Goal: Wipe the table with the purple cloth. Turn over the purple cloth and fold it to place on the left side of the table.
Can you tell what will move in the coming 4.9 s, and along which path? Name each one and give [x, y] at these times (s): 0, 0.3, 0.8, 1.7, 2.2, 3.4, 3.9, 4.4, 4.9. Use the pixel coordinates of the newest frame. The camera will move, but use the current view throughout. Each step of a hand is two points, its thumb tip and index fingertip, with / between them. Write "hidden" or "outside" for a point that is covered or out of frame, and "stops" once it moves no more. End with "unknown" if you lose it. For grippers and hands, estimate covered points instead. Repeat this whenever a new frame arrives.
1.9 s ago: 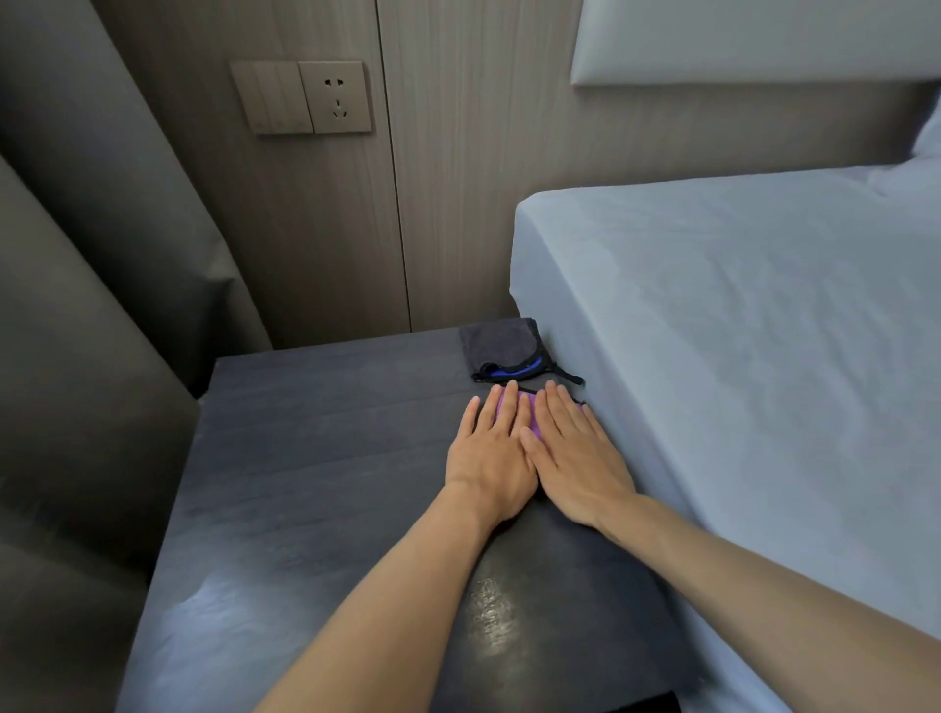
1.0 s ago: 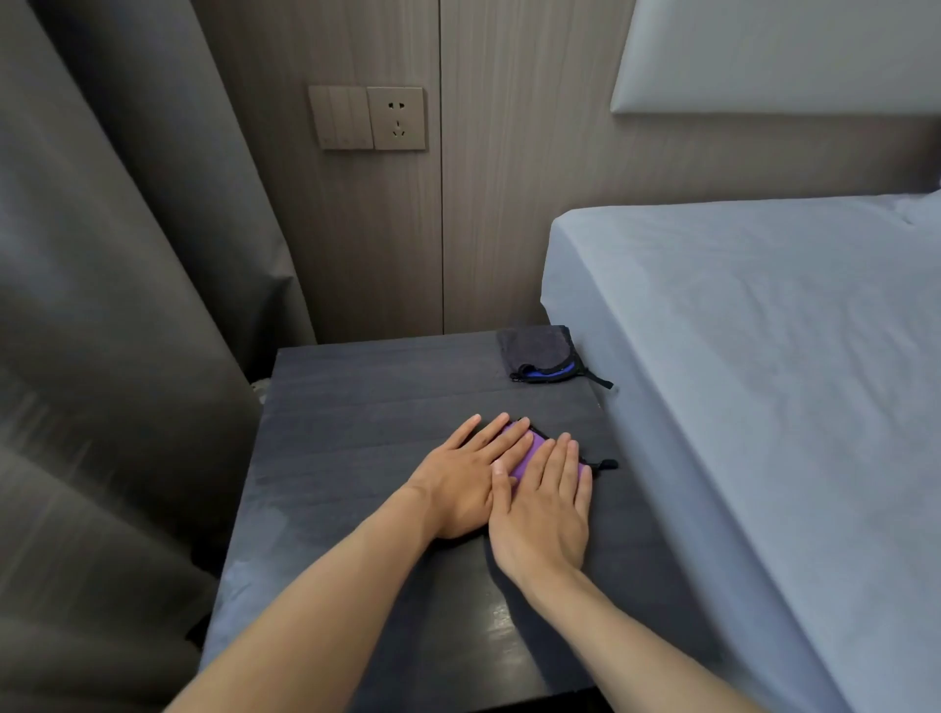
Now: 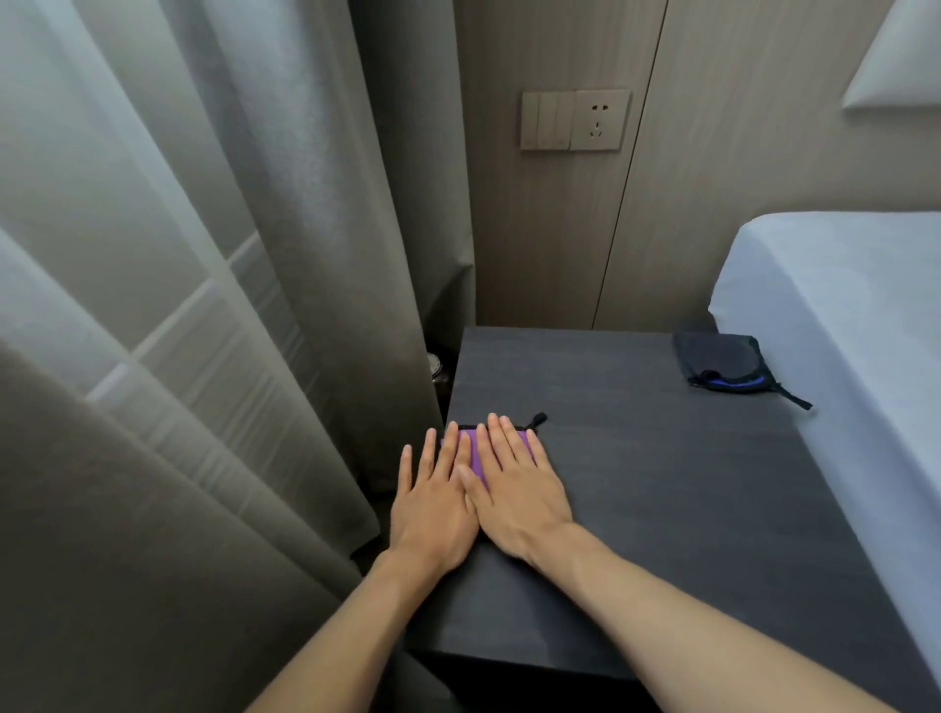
purple and gray cloth: [478, 470] [476, 491] [518, 524] [729, 547] [803, 574] [567, 590] [496, 588] [495, 576] [544, 489]
left hand: [473, 471]/[462, 424] [470, 495]/[445, 447] [505, 524]/[464, 478] [732, 547]/[703, 480] [806, 567]/[806, 506] [564, 584]/[568, 519] [501, 607]/[468, 530] [482, 548]/[465, 524] [526, 466]/[519, 442]
right hand: [466, 466]/[479, 421] [471, 492]/[460, 444] [506, 527]/[486, 474] [737, 547]/[713, 485] [809, 569]/[820, 521] [556, 594]/[590, 522] [493, 591]/[479, 525] [500, 550]/[525, 518] [565, 461]/[566, 432]

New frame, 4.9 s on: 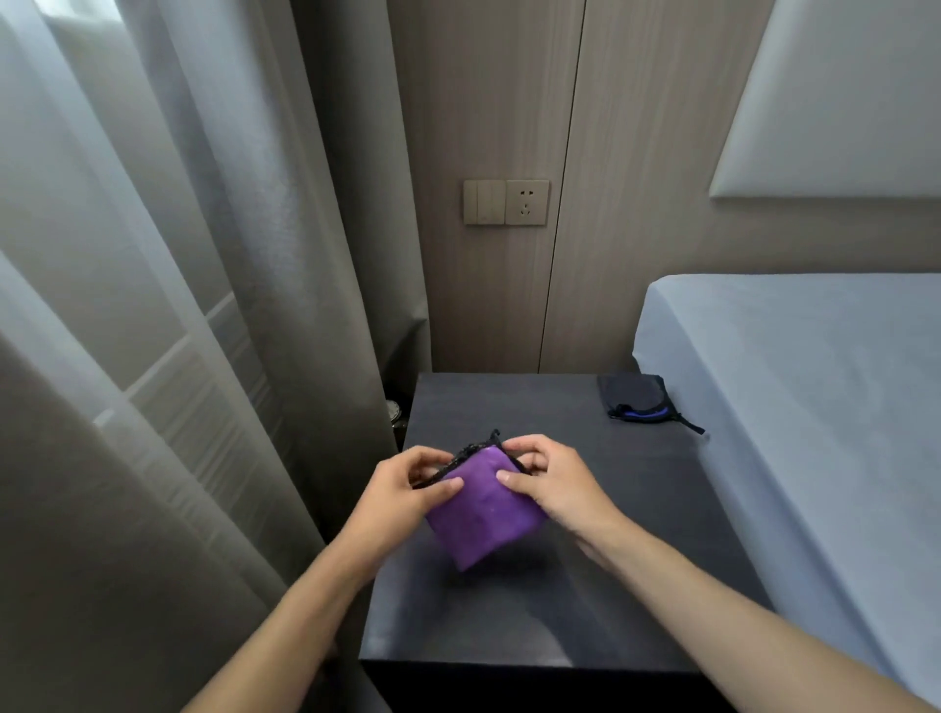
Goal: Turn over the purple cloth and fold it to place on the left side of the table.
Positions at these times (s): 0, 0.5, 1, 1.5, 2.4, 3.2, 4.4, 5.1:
purple and gray cloth: [479, 503] [545, 395] [616, 333] [598, 331] [599, 348] [622, 287] [680, 369] [621, 348]
left hand: [462, 483]/[458, 464] [515, 364]/[512, 342] [541, 272]/[545, 281] [537, 339]/[562, 313] [478, 286]/[496, 279] [450, 288]/[470, 269] [682, 339]/[701, 332] [579, 302]/[604, 288]
right hand: [496, 479]/[498, 455] [567, 351]/[576, 347] [614, 215]/[630, 222] [664, 200]/[672, 226] [678, 269]/[662, 271] [767, 246]/[799, 230] [668, 207]/[638, 168] [629, 303]/[601, 279]

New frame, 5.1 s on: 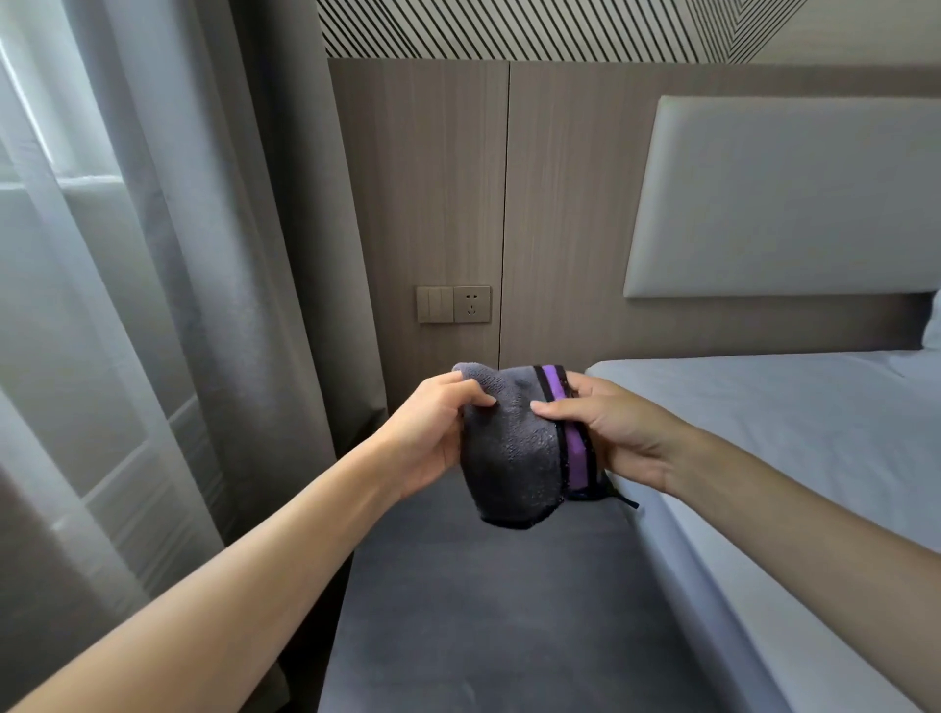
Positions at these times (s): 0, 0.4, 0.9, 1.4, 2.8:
purple and gray cloth: [526, 444] [515, 397] [527, 413] [524, 448] [511, 479]
left hand: [491, 408]/[512, 395] [483, 359]/[507, 357] [481, 379]/[481, 362] [476, 418]/[490, 429] [532, 474]/[528, 448]
right hand: [528, 408]/[508, 389] [557, 380]/[527, 370] [541, 394]/[570, 365] [537, 422]/[542, 381] [552, 459]/[550, 441]

